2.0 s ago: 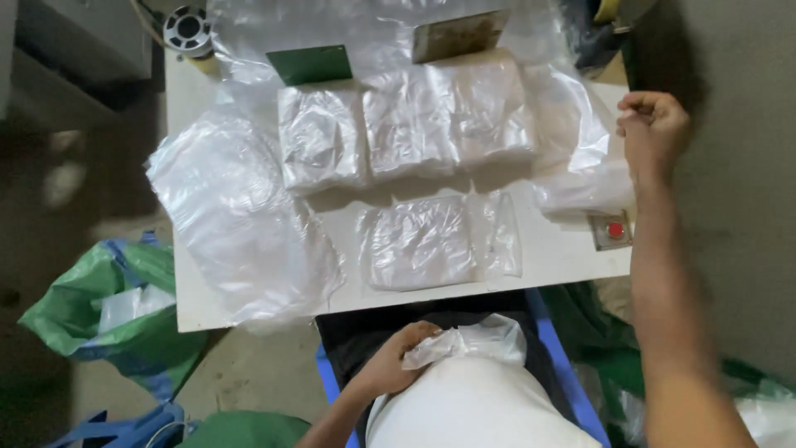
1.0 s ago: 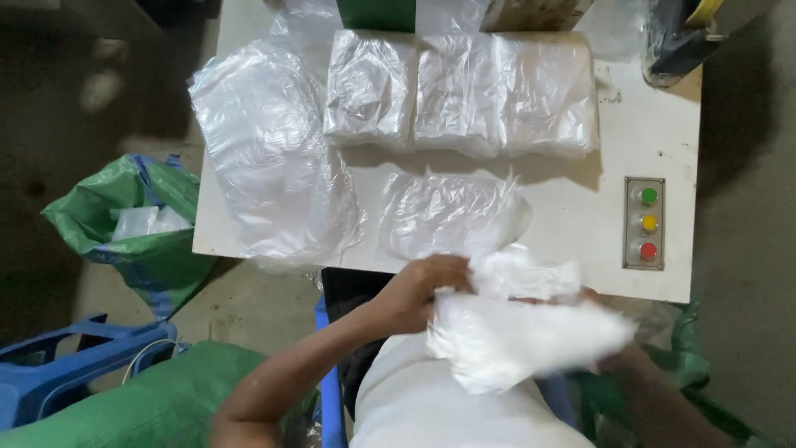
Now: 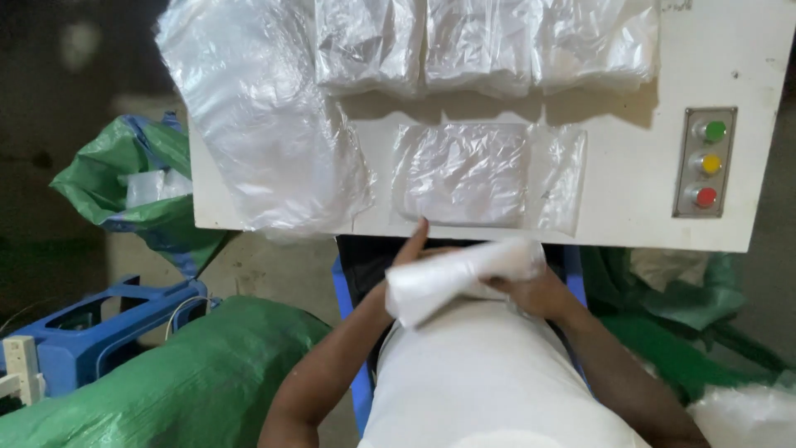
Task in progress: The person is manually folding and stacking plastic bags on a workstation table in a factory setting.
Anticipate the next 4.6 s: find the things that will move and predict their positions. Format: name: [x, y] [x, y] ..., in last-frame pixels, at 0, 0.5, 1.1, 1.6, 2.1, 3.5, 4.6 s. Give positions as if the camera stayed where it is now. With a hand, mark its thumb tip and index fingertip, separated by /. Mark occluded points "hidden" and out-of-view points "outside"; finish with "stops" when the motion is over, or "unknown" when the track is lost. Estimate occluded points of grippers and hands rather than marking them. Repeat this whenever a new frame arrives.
stack of clear plastic bags: [463, 276] [459, 158] [468, 170] [469, 175] [476, 200] [531, 204] [486, 167]
folded packet of clear bags: [473, 174] [473, 174] [469, 195] [470, 202] [458, 224] hidden hidden
single clear plastic bag: hidden hidden hidden hidden [270, 130] [482, 169] [482, 164]
left hand: [419, 219]/[478, 248] [431, 186]/[404, 145] [461, 173]/[446, 130] [451, 170]/[408, 128] [325, 171]/[307, 168] [444, 178]/[434, 173] [549, 237]/[550, 227]
right hand: [499, 281]/[473, 236] [481, 201]/[509, 157] [459, 174]/[484, 123] [495, 170]/[496, 141] [485, 211]/[475, 190] [539, 228]/[559, 200] [539, 183]/[515, 174]

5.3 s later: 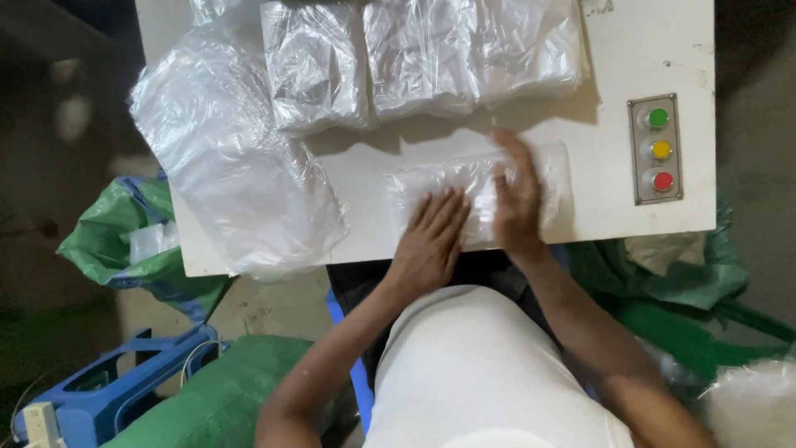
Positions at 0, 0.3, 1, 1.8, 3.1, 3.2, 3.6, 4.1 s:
stack of clear plastic bags: [470, 202] [487, 186] [463, 226] [448, 245] [420, 192] [433, 191] [439, 157] [395, 46]
single clear plastic bag: [475, 202] [494, 186] [463, 220] [448, 245] [420, 192] [433, 191] [439, 157] [395, 46]
left hand: [469, 237]/[471, 200] [448, 205]/[452, 164] [461, 198]/[449, 171] [445, 224]/[438, 219] [456, 208]/[457, 205] [461, 209]/[462, 209] [412, 197]/[375, 161] [206, 1]/[219, 32]
right hand: [491, 167]/[499, 135] [406, 215]/[421, 157] [469, 175]/[472, 171] [496, 210]/[502, 206] [457, 195]/[469, 210] [457, 200]/[465, 220] [449, 174]/[462, 129] outside

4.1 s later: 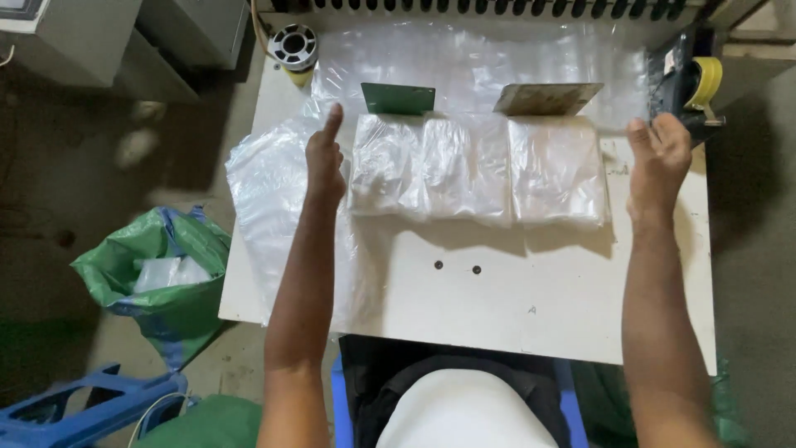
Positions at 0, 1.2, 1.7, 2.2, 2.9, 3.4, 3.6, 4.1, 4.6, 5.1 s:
stack of clear plastic bags: hidden [242, 109] [464, 308] [502, 231] [471, 292] [466, 296] [471, 302] [485, 312] [579, 290] [507, 325]
stack of clear plastic bags: hidden [638, 185] [646, 248] stops
single clear plastic bag: hidden hidden hidden hidden hidden hidden hidden [306, 244] [450, 300] [452, 310]
left hand: [341, 112]/[334, 129] [290, 153]/[284, 147] [428, 269]/[437, 249] [474, 295]/[458, 260] [439, 302]/[437, 299] [444, 295]/[450, 299] [454, 286]/[450, 275] [327, 276]/[313, 277] [432, 279]/[442, 286] [429, 294]/[424, 282]
right hand: [629, 125]/[654, 122] [653, 241]/[637, 213] [495, 305]/[489, 275] [519, 283]/[529, 253] [487, 355]/[531, 302] [471, 311]/[467, 301] [476, 334]/[481, 311] [505, 320]/[502, 320] [603, 311]/[601, 301] [511, 355]/[505, 334]

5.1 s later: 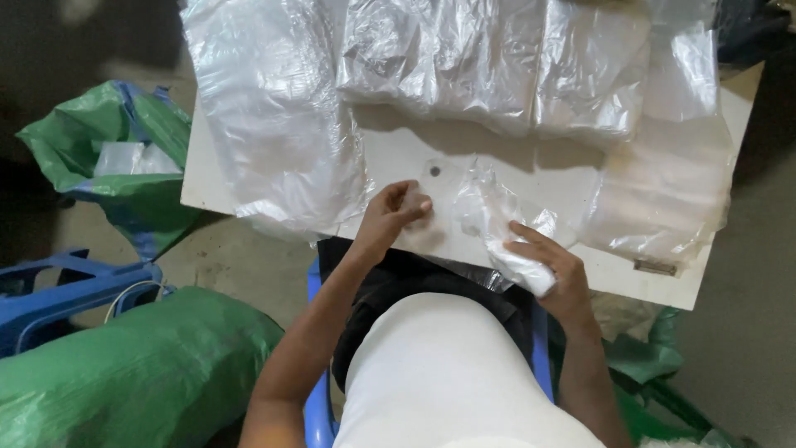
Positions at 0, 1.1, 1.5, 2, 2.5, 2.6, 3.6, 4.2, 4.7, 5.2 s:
stack of clear plastic bags: [507, 236] [497, 200] [471, 173] [456, 216] [467, 198] [470, 201] [461, 196] stops
stack of clear plastic bags: [665, 168] [665, 168] [665, 168] [665, 168] [665, 168] [665, 168] [671, 170] [743, 165] [470, 329] [454, 335]
single clear plastic bag: [448, 218] [461, 178] [472, 167] [462, 216] [481, 198] [484, 201] [479, 197] [484, 205] stops
left hand: [425, 196]/[419, 185] [463, 232]/[468, 230] [525, 286]/[529, 278] [459, 203]/[462, 162] [427, 195]/[433, 156] [426, 194]/[426, 153] [425, 205]/[428, 177] [604, 260]/[584, 150] [454, 310]/[466, 320] [452, 297]/[465, 290]
right hand: [507, 268]/[504, 246] [516, 223]/[522, 197] [518, 172]/[503, 185] [492, 185]/[476, 181] [397, 193]/[396, 150] [402, 197]/[425, 146] [733, 135]/[748, 129] [690, 254]/[710, 220] [549, 348]/[477, 287] [547, 374]/[456, 304]

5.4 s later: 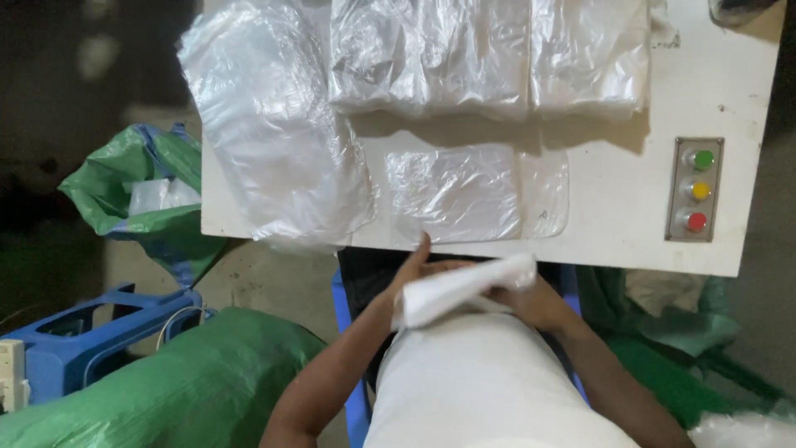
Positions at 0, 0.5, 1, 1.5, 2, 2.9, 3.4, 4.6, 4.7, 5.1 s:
stack of clear plastic bags: [456, 193] [456, 193] [480, 217] [468, 228] [455, 266] hidden hidden hidden hidden hidden
stack of clear plastic bags: [466, 290] [463, 190] [468, 199] [472, 206] [469, 233] [645, 231] [547, 226] [476, 206] [467, 199] [484, 225]
single clear plastic bag: [473, 193] [473, 193] [505, 206] [479, 220] [457, 263] hidden hidden hidden hidden hidden
single clear plastic bag: hidden hidden hidden hidden hidden [477, 198] [449, 209] [470, 199] [464, 195] [490, 224]
left hand: [421, 230]/[476, 262] [434, 218]/[413, 195] [454, 211]/[453, 167] [451, 200]/[412, 160] [412, 232]/[401, 208] [434, 171]/[472, 170] [414, 180]/[414, 182] [519, 253]/[517, 244] [538, 279]/[537, 271] [567, 285]/[560, 254]
right hand: [485, 302]/[479, 269] [489, 224]/[503, 195] [417, 216]/[424, 167] [516, 198]/[518, 191] [477, 259]/[474, 241] [612, 253]/[621, 237] [559, 253]/[567, 215] [496, 225]/[503, 217] [524, 201]/[506, 217] [546, 196]/[534, 190]

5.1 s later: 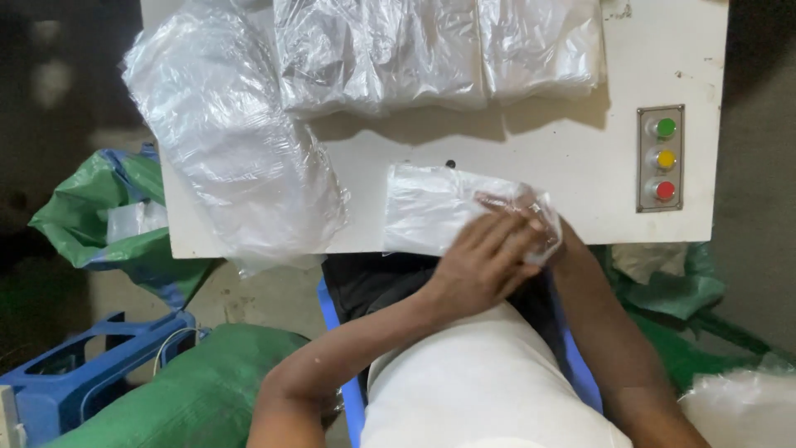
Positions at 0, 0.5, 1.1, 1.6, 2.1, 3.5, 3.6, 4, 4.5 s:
stack of clear plastic bags: [458, 214] [484, 189] [461, 224] [458, 239] [451, 236] [422, 187] [441, 192] [420, 174] [323, 51]
single clear plastic bag: [460, 214] [490, 189] [461, 218] [458, 239] [451, 236] [422, 187] [441, 192] [420, 174] [323, 51]
left hand: [538, 268]/[529, 237] [450, 204]/[453, 161] [454, 190]/[449, 168] [461, 208]/[442, 199] [459, 206]/[451, 175] [466, 206]/[463, 198] [467, 206]/[463, 203] [387, 209]/[346, 168] [325, 54]/[279, 1]
right hand: [513, 179]/[503, 173] [405, 215]/[418, 157] [484, 193]/[487, 176] [475, 208]/[490, 196] [467, 212]/[486, 208] [471, 184]/[483, 200] [467, 192]/[473, 212] [429, 185]/[438, 132] [376, 48]/[378, 8]

